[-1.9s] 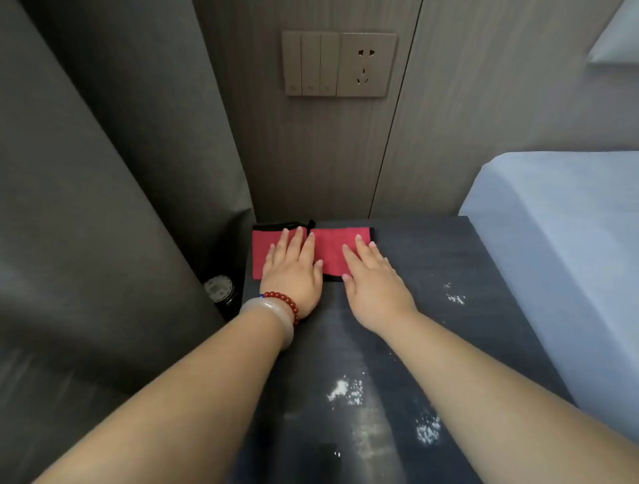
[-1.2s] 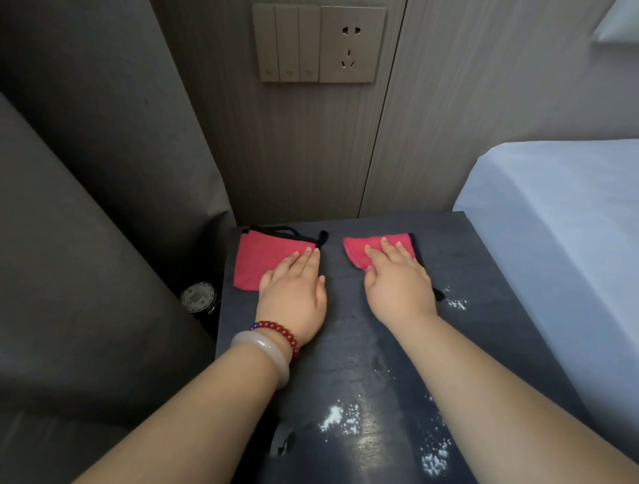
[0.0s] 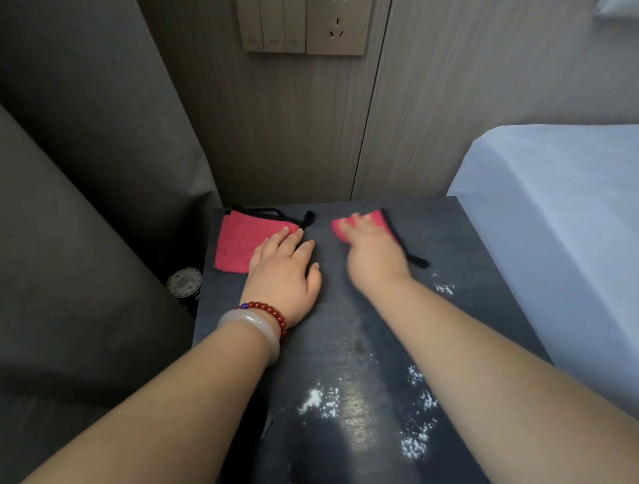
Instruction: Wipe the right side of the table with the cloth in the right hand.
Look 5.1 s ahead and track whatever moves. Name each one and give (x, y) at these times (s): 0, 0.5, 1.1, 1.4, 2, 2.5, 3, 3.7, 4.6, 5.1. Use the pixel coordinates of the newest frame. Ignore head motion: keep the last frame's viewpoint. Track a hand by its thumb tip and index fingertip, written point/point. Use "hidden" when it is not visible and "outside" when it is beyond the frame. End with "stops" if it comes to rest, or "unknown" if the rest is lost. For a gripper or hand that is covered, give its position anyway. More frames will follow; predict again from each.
folded pink cloth with black trim: (363, 231) (405, 231) (419, 230) (409, 229) (369, 216) (366, 214) (445, 233) (430, 272) (393, 256) (375, 268)
left hand: (315, 262)/(311, 236) (316, 262)/(311, 237) (315, 263)/(312, 240) (316, 266)/(314, 242) (314, 267)/(311, 246) (314, 265)/(312, 243) (311, 267)/(300, 251) (330, 266)/(321, 243) stops
right hand: (361, 246)/(344, 214) (397, 238)/(388, 217) (425, 248)/(404, 215) (413, 242)/(395, 215) (374, 233)/(356, 206) (376, 228)/(352, 204) (445, 251)/(433, 220) (438, 291)/(409, 261) (397, 277)/(375, 239) (380, 291)/(355, 253)

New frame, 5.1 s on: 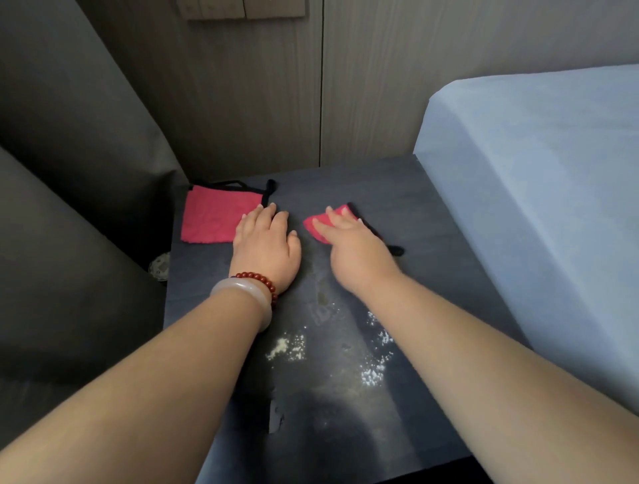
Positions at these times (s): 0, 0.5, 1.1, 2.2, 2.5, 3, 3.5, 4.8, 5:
folded pink cloth with black trim: (335, 227) (420, 223) (356, 272) (425, 242) (432, 224) (438, 261) (435, 250) (443, 220) (424, 224)
left hand: (290, 228)/(282, 208) (294, 231)/(287, 212) (291, 256)/(284, 231) (292, 254)/(286, 232) stops
right hand: (342, 247)/(316, 214) (422, 243)/(400, 211) (363, 293)/(336, 263) (426, 260)/(408, 221) (428, 240)/(415, 204) (439, 280)/(422, 242) (435, 268)/(421, 230) (441, 235)/(429, 201) (420, 243)/(406, 204)

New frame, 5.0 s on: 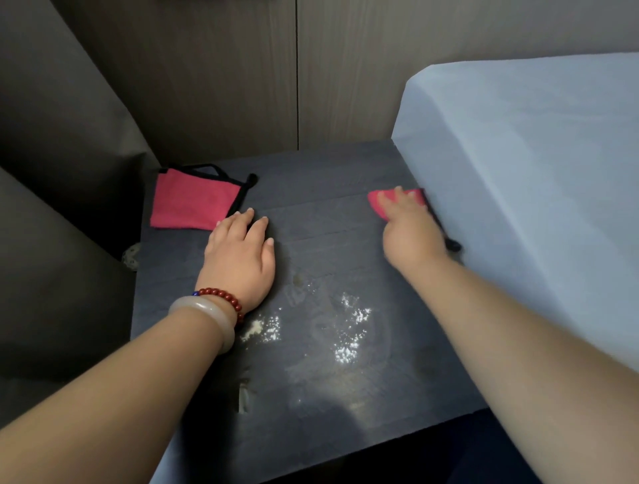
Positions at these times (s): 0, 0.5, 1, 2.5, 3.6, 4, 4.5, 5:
folded pink cloth with black trim: (399, 207) (348, 231) (382, 266) (383, 339) (436, 290) (402, 251) (348, 216) (288, 214)
left hand: (267, 238)/(262, 220) (265, 236)/(261, 219) (267, 243)/(263, 223) (256, 267)/(254, 239) (255, 267)/(255, 239) (249, 240)/(252, 212) (246, 228)/(245, 200) (248, 230)/(245, 202)
right hand: (396, 225)/(382, 188) (356, 250)/(328, 217) (394, 289)/(366, 254) (394, 373)/(360, 324) (431, 313)/(420, 269) (394, 272)/(386, 232) (337, 235)/(328, 196) (286, 232)/(266, 200)

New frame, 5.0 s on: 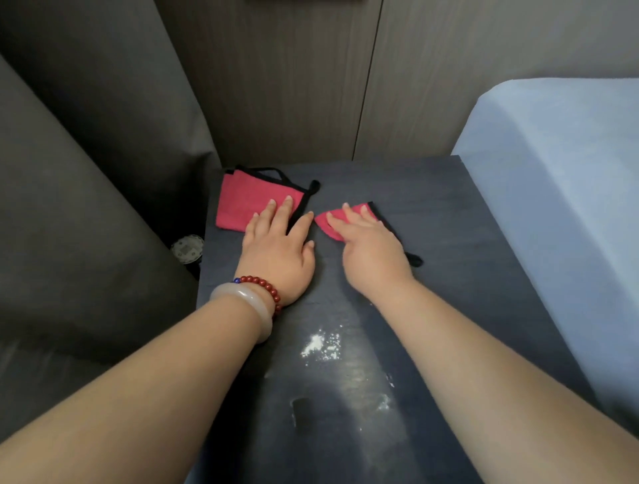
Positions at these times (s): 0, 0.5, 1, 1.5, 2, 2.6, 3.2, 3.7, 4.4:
folded pink cloth with black trim: (349, 226) (385, 179) (361, 174) (341, 192) (358, 225) (352, 238) (359, 270) (367, 279) (395, 393)
left hand: (309, 239)/(308, 210) (311, 234)/(309, 203) (312, 232)/(306, 200) (312, 235)/(292, 194) (299, 257)/(293, 219) (297, 264)/(293, 228) stops
right hand: (347, 244)/(328, 210) (383, 195)/(370, 163) (351, 192)/(342, 154) (342, 210)/(320, 178) (359, 245)/(335, 211) (355, 256)/(330, 224) (365, 292)/(335, 260) (376, 296)/(345, 270) (412, 430)/(367, 378)

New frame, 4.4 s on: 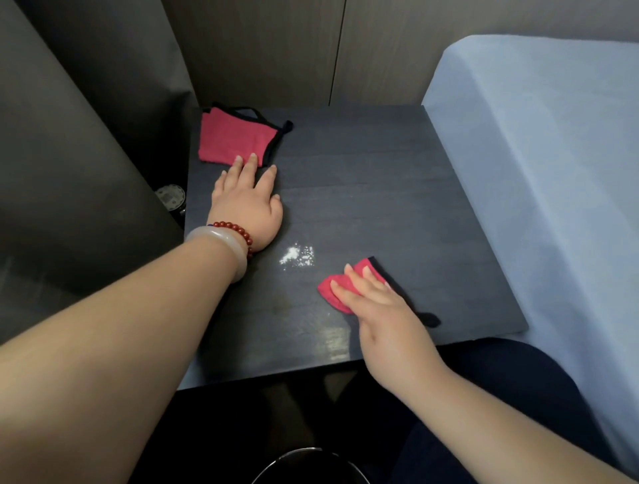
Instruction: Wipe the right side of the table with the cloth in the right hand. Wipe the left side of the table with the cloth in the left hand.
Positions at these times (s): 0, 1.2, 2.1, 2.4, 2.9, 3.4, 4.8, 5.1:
folded pink cloth with black trim: (356, 288) (389, 247) (374, 223) (347, 238) (303, 245) (299, 232) (254, 221) (254, 220)
folded pink cloth with black trim: (237, 137) (237, 137) (237, 137) (237, 137) (237, 137) (237, 137) (322, 141) (344, 138)
left hand: (274, 193)/(270, 162) (264, 230)/(264, 201) (265, 234)/(265, 201) (265, 232)/(264, 200) (259, 204)/(261, 188) (324, 232)/(315, 200) (276, 211)/(263, 174) (279, 211)/(265, 173)
right hand: (369, 314)/(334, 279) (382, 268)/(374, 223) (359, 242)/(357, 203) (348, 255)/(330, 215) (304, 258)/(275, 226) (370, 219)/(363, 195) (364, 149)/(348, 141) (320, 155)/(318, 128)

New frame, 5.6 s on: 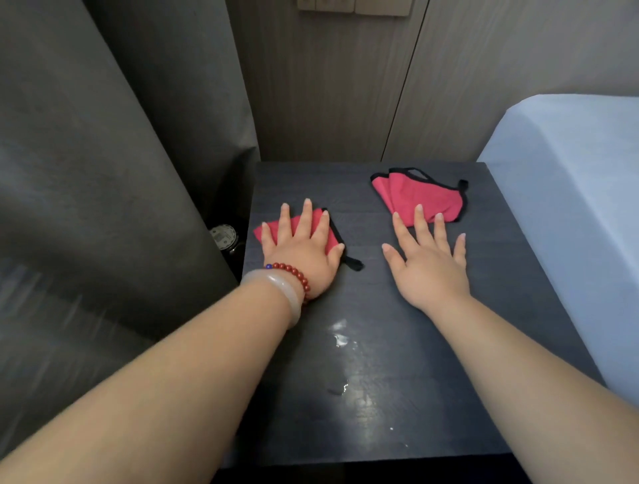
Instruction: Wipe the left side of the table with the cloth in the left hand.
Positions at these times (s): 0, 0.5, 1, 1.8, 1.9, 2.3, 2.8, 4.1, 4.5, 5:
folded pink cloth with black trim: (298, 236) (294, 187) (294, 172) (293, 196) (284, 187) (290, 198) (293, 220) (286, 303) (276, 349) (281, 374)
left hand: (340, 241)/(324, 208) (332, 194)/(318, 169) (329, 175)/(316, 152) (330, 203)/(324, 176) (322, 195)/(313, 171) (326, 203)/(318, 175) (328, 230)/(327, 200) (325, 295)/(298, 253) (315, 359)/(293, 303) (317, 396)/(301, 334)

